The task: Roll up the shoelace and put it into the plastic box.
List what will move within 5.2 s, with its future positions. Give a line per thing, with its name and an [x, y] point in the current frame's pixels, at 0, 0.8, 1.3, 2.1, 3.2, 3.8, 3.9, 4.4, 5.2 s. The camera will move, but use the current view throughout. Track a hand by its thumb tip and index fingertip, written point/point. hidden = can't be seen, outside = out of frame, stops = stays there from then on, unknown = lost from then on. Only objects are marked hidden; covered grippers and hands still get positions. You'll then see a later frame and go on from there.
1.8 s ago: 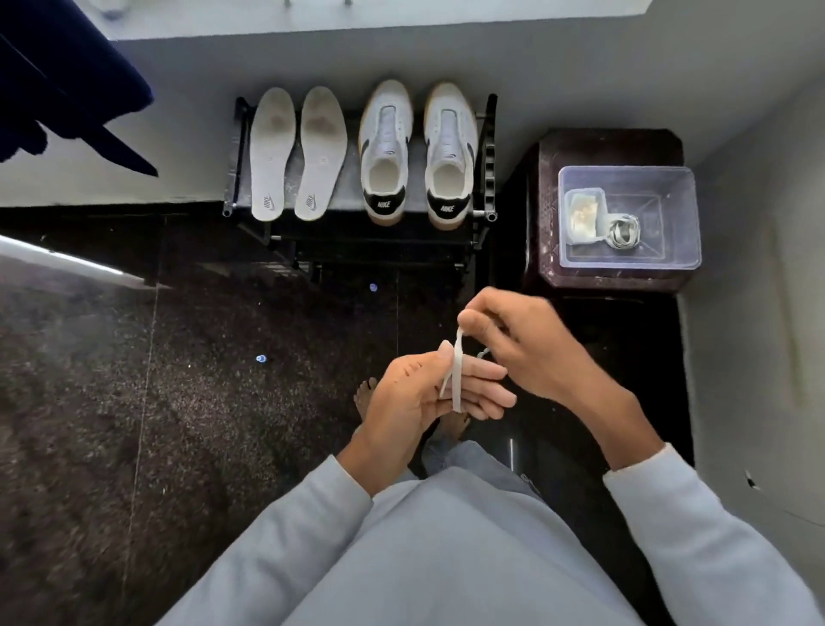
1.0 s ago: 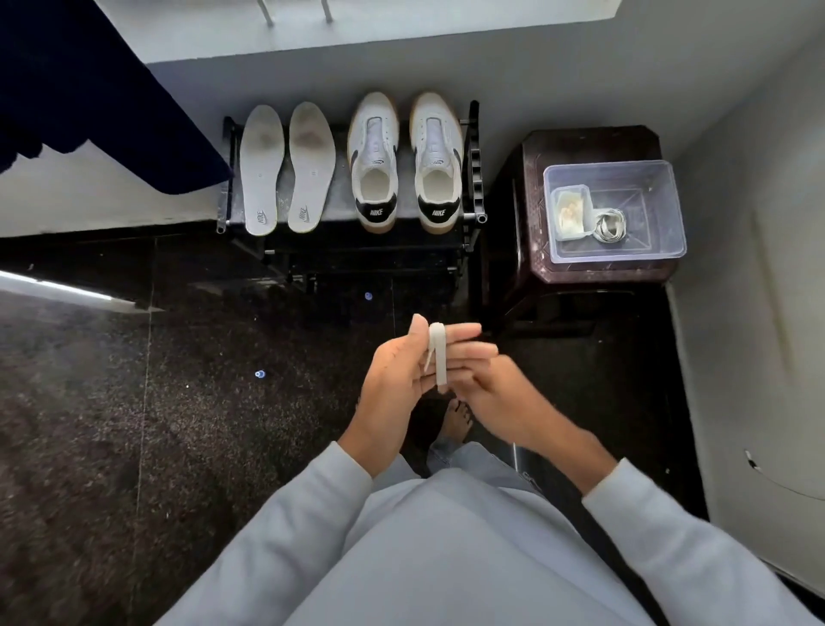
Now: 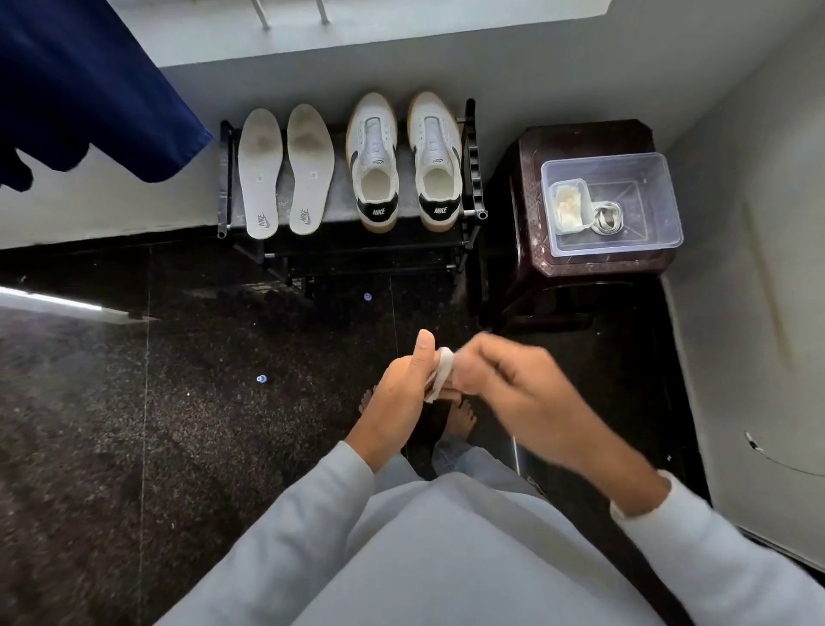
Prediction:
white shoelace: [441, 373] [450, 379] [450, 381] [451, 375] [447, 385] [437, 329] [435, 316] [505, 264] [654, 191]
left hand: [425, 326]/[477, 367] [416, 324]/[493, 377] [445, 326]/[488, 386] [440, 332]/[486, 374] [449, 326]/[473, 390] [413, 293]/[448, 350] [409, 277]/[439, 340] [510, 252]/[519, 256] [643, 183]/[639, 185]
right hand: [454, 355]/[457, 387] [461, 300]/[461, 332] [469, 315]/[471, 349] [450, 362]/[461, 369] [438, 368]/[447, 358] [424, 323]/[429, 324] [420, 311]/[428, 315] [525, 247]/[530, 253] [669, 201]/[659, 207]

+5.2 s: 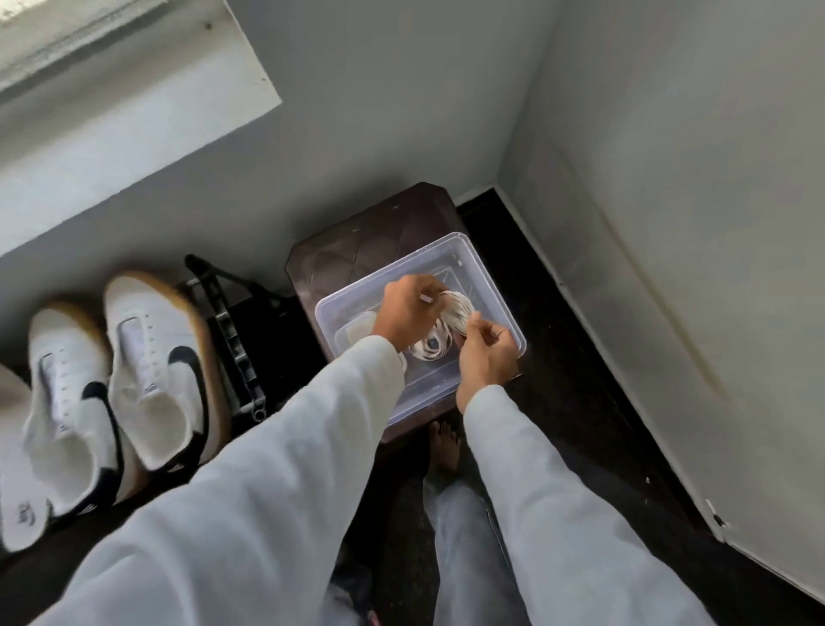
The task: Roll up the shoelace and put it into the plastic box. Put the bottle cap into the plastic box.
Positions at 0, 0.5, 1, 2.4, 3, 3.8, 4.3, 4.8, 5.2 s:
blue bottle cap: [169, 596] [169, 596] [169, 596] [169, 596] [161, 603] outside outside outside [295, 466]
left hand: [443, 298]/[442, 295] [458, 291]/[454, 279] [391, 370]/[389, 350] outside outside outside outside outside [305, 452]/[309, 437]
right hand: [482, 315]/[476, 321] [478, 323]/[476, 320] [424, 374]/[437, 341] outside [169, 605]/[160, 602] outside outside outside [319, 458]/[324, 441]

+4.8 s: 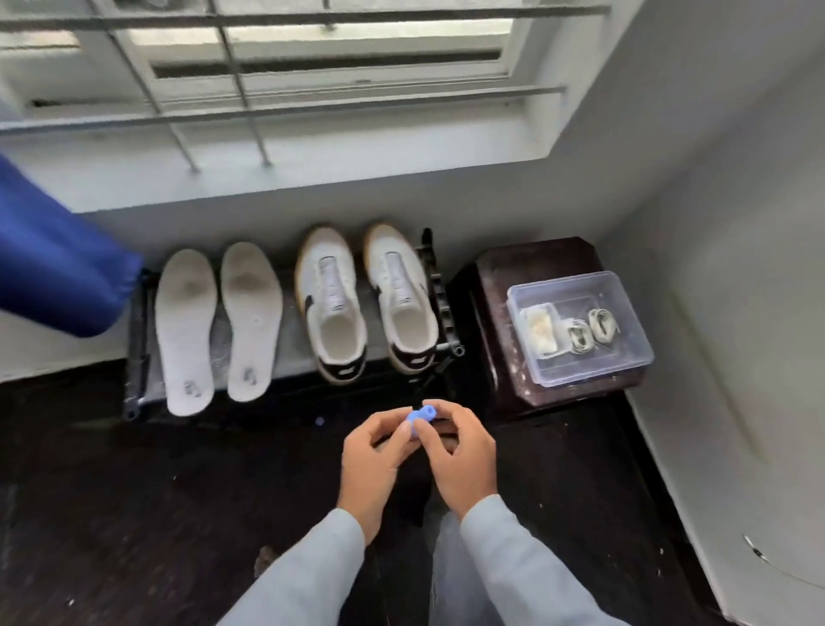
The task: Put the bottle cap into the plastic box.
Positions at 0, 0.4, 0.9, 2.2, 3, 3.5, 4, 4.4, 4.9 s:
blue bottle cap: [421, 416] [578, 352] [592, 303] [567, 305] stops
blue bottle cap: [320, 421] [320, 421] [320, 421] [320, 421] [320, 421] [310, 455] [284, 519] [382, 495] [591, 339]
left hand: [413, 426]/[418, 415] [561, 355]/[563, 347] [572, 315]/[579, 314] [360, 544]/[355, 522] [292, 499]/[288, 488] [280, 499]/[278, 488] [269, 526]/[272, 513] [374, 502]/[378, 491] [554, 361]/[560, 351]
right hand: [418, 426]/[421, 409] [572, 361]/[578, 350] [591, 305]/[595, 301] [393, 500]/[408, 461] [317, 436]/[308, 417] [308, 462]/[309, 452] [284, 529]/[280, 518] [376, 503]/[370, 489] [586, 342]/[592, 334]

